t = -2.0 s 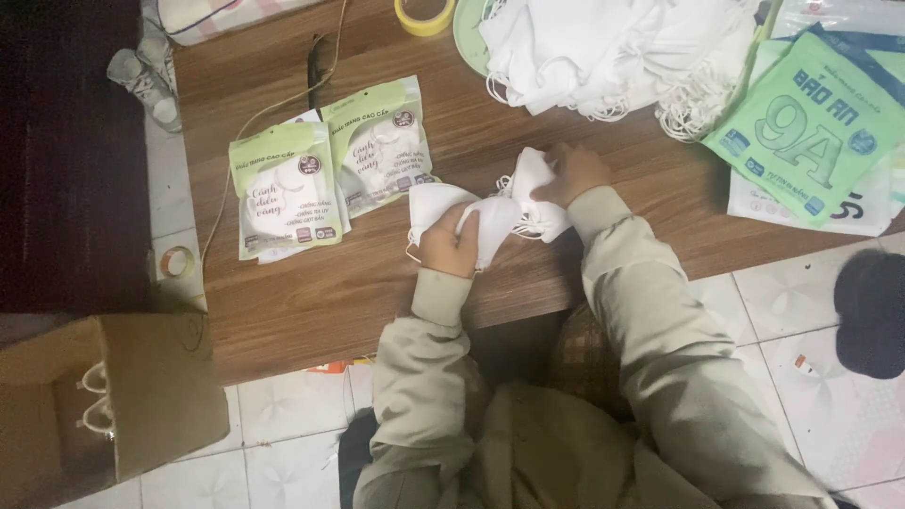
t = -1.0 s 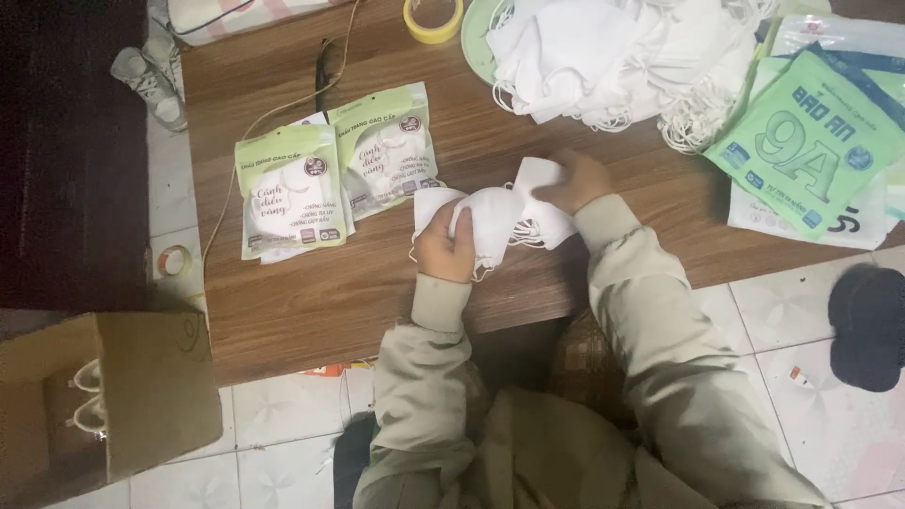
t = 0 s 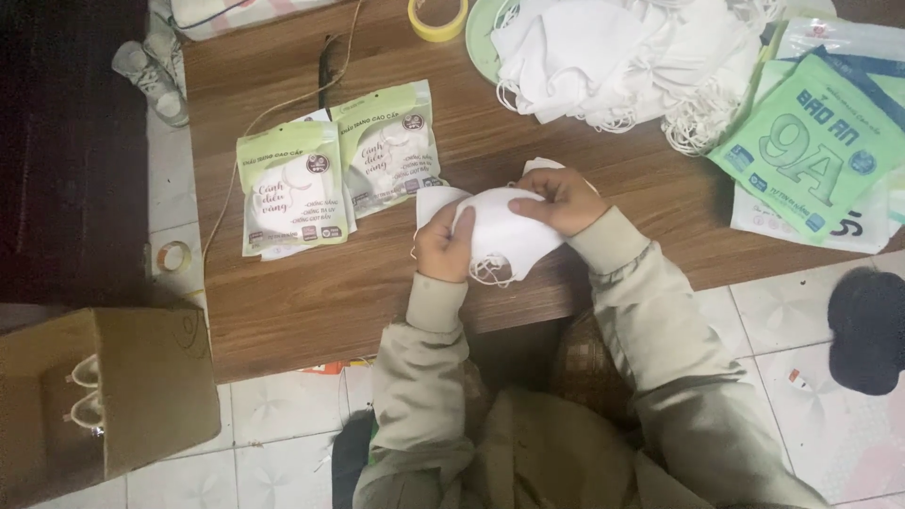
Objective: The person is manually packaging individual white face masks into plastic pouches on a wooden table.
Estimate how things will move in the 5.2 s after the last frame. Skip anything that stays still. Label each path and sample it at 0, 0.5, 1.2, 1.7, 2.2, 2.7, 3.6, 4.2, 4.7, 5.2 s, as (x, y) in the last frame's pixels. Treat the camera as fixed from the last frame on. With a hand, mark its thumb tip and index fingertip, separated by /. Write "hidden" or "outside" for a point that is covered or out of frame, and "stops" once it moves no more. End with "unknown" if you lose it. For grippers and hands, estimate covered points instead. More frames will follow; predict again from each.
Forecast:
white face mask: (515, 230) (511, 228) (498, 222) (503, 228) hidden hidden hidden hidden hidden hidden
left hand: (470, 212)/(472, 201) (480, 211)/(484, 200) (472, 207)/(455, 179) (488, 219)/(492, 207) (478, 216)/(480, 203) stops
right hand: (511, 202)/(515, 200) (507, 204)/(510, 198) (501, 210)/(505, 188) (502, 208)/(508, 197) (547, 189)/(557, 160) (543, 194)/(562, 160) (546, 196)/(563, 158) (545, 198)/(566, 158) (548, 198)/(563, 158) (556, 182)/(562, 166)

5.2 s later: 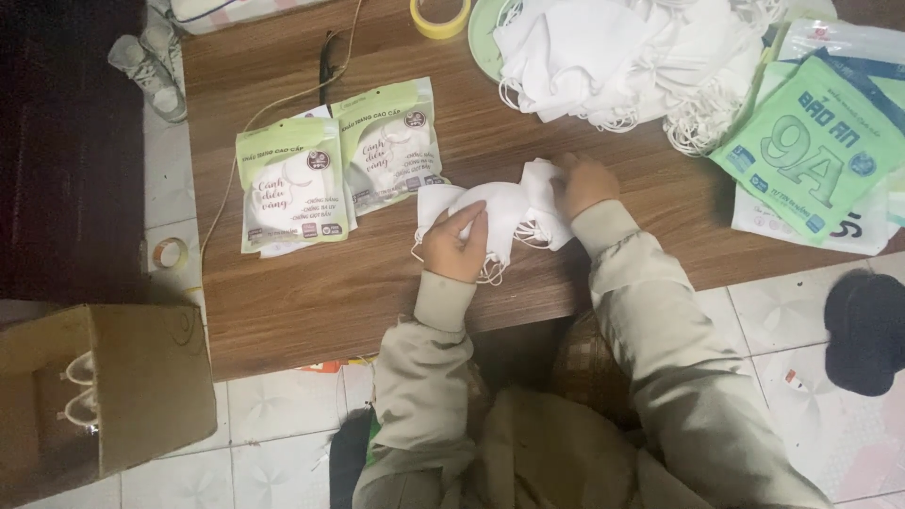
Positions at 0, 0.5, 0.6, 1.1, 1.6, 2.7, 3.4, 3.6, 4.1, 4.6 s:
bunch of white face masks: (495, 218) (484, 213) (476, 208) (484, 209) (495, 219) (498, 222) (499, 221) (499, 221) (493, 216) (483, 213)
white face mask: (543, 195) (557, 161) (549, 168) (512, 233) (502, 229) hidden hidden hidden hidden hidden
white face mask: hidden hidden hidden hidden hidden (549, 194) (548, 188) (548, 183) (564, 160) (544, 209)
left hand: (481, 215)/(483, 205) (476, 214)/(473, 204) (476, 210)/(467, 200) (483, 211)/(483, 203) (476, 209)/(481, 205) (479, 210)/(480, 204) (480, 211)/(481, 204) (478, 210)/(480, 205) (474, 209)/(475, 204) (465, 207)/(466, 201)
right hand: (556, 180)/(562, 164) (586, 137)/(586, 130) (566, 150)/(569, 142) (510, 200)/(506, 202) (533, 172)/(534, 170) (552, 197)/(565, 164) (557, 169)/(563, 159) (561, 161)/(569, 149) (588, 130)/(588, 130) (552, 166)/(548, 166)

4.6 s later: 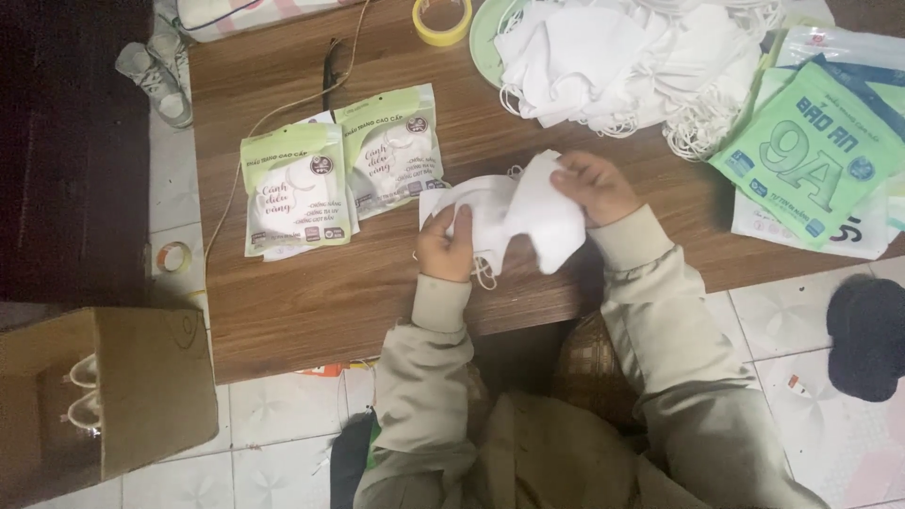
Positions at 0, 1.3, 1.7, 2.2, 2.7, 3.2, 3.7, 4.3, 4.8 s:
bunch of white face masks: (484, 216) (490, 221) (503, 228) stops
white face mask: (544, 212) (515, 240) (512, 235) hidden hidden hidden hidden hidden hidden
left hand: (466, 210)/(466, 204) (491, 214)/(491, 206) (483, 211)/(484, 206) stops
right hand: (552, 170)/(548, 170) (508, 203)/(507, 204) (521, 183)/(517, 191) (559, 188)/(581, 162) (561, 192)/(580, 162) (557, 193)/(571, 165) (558, 191)/(576, 162) (557, 193)/(579, 160) (555, 195)/(571, 167)

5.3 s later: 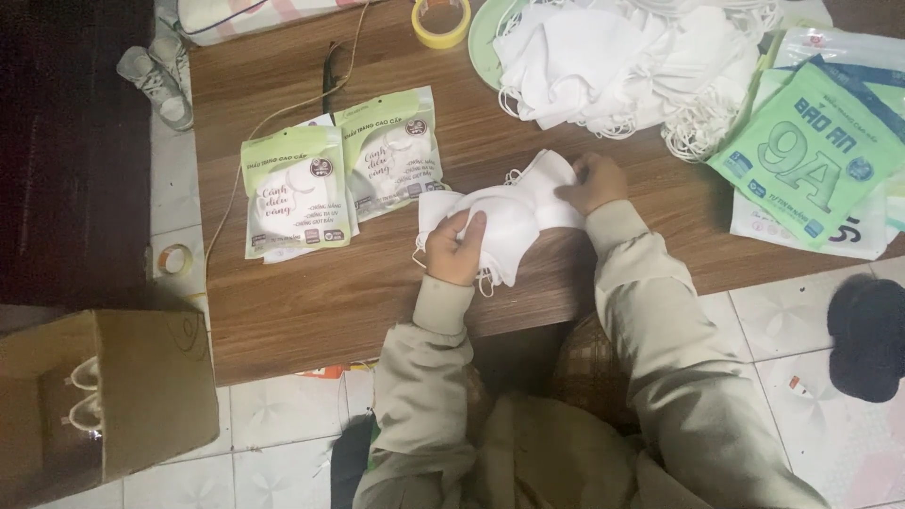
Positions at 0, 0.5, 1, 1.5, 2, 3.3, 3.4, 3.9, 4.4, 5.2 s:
bunch of white face masks: (501, 228) (500, 227) (482, 223) (484, 228) (500, 236) (498, 226) (503, 225) (509, 228) (517, 237) (526, 244)
white face mask: (549, 185) (550, 183) (562, 167) (518, 231) (516, 239) hidden hidden hidden hidden hidden
white face mask: hidden hidden hidden hidden hidden (582, 184) (584, 187) (539, 226) (532, 240) hidden
white face mask: hidden hidden hidden hidden hidden hidden hidden (566, 173) (566, 173) (571, 192)
left hand: (481, 217)/(485, 212) (481, 216)/(483, 211) (466, 202)/(470, 192) (469, 207)/(475, 200) (484, 214)/(486, 206) (456, 222)/(467, 199) (471, 221)/(471, 196) (491, 214)/(488, 202) (493, 218)/(496, 212) (489, 220)/(493, 221)
right hand: (562, 190)/(576, 173) (569, 174)/(578, 164) (582, 145)/(587, 139) (518, 201)/(520, 193) (520, 194)/(517, 197) (597, 186)/(604, 172) (601, 183)/(603, 173) (552, 212)/(553, 204) (558, 190)/(555, 188) (583, 186)/(592, 172)

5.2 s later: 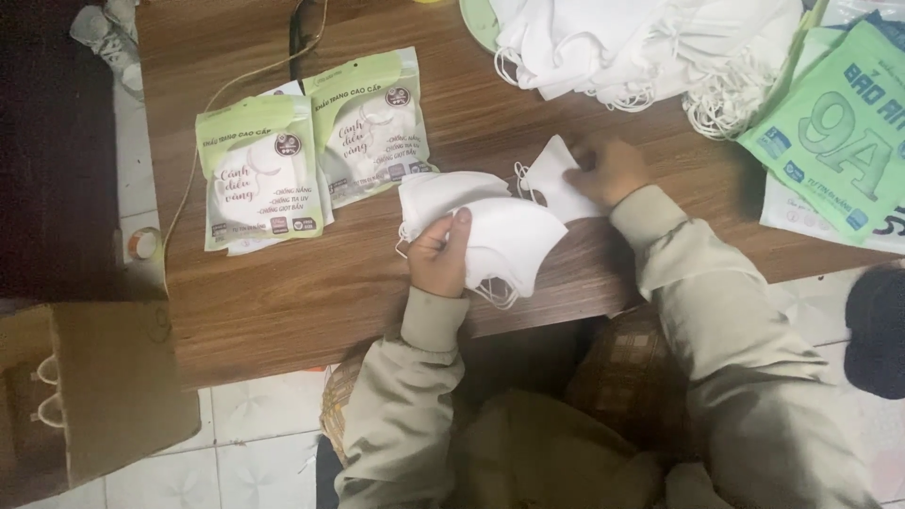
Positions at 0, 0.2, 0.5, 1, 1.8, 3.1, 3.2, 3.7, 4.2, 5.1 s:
bunch of white face masks: (502, 242) (495, 232) (483, 232) (487, 236) (486, 241) (496, 243) (459, 226) (385, 214) (432, 224) (490, 234)
stack of white face masks: (438, 195) (438, 195) (438, 195) (438, 195) (438, 195) (438, 195) (438, 195) (471, 209) (565, 197) (573, 197)
white face mask: (557, 178) (566, 152) (564, 209) (526, 239) (526, 246) (509, 244) hidden hidden hidden hidden
left hand: (460, 215)/(466, 215) (449, 217)/(459, 210) (446, 216)/(455, 209) (457, 217)/(467, 208) (456, 221)/(464, 211) (467, 224)/(462, 216) (429, 219)/(429, 208) (347, 221)/(339, 212) (398, 223)/(394, 214) (455, 221)/(457, 214)
right hand: (569, 173)/(581, 155) (577, 152)/(586, 135) (568, 190)/(558, 143) (526, 215)/(523, 205) (526, 218)/(525, 210) (521, 205)/(517, 208) (527, 186)/(521, 192) (449, 239)/(449, 227) (544, 200)/(539, 189) (581, 180)/(592, 141)

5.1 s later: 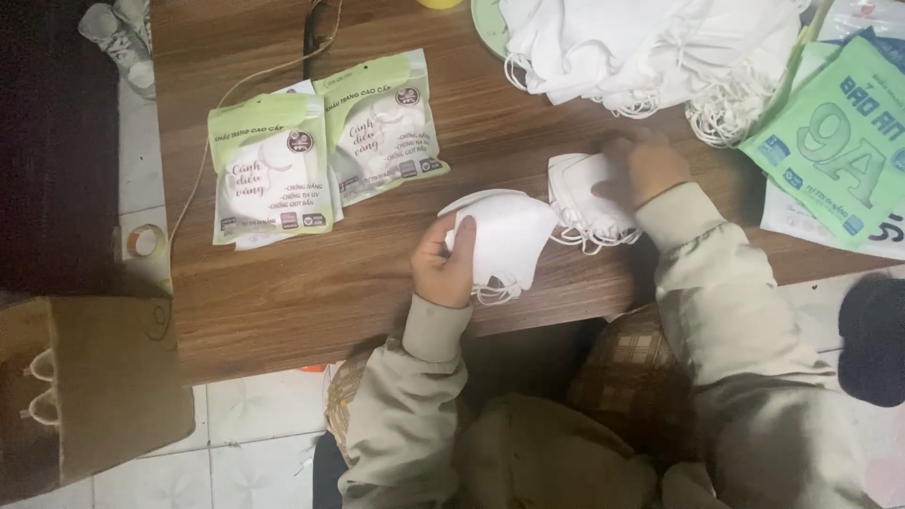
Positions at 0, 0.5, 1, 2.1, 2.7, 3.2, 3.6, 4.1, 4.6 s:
white face mask: (590, 191) (596, 171) (536, 255) hidden hidden hidden hidden hidden hidden
left hand: (468, 223)/(470, 216) (466, 224)/(463, 199) (489, 226)/(487, 214) (484, 228)/(485, 224) (487, 228)/(490, 225) (484, 229)/(488, 226) (485, 231)/(490, 228) (481, 225)/(484, 220) (483, 229)/(490, 225)
right hand: (592, 186)/(603, 149) (609, 149)/(622, 140) (532, 226)/(532, 214) (594, 181)/(606, 147) (593, 177)/(613, 173) (595, 185)/(599, 167) (599, 181)/(603, 170) (600, 191)/(607, 163) (605, 186)/(603, 169)

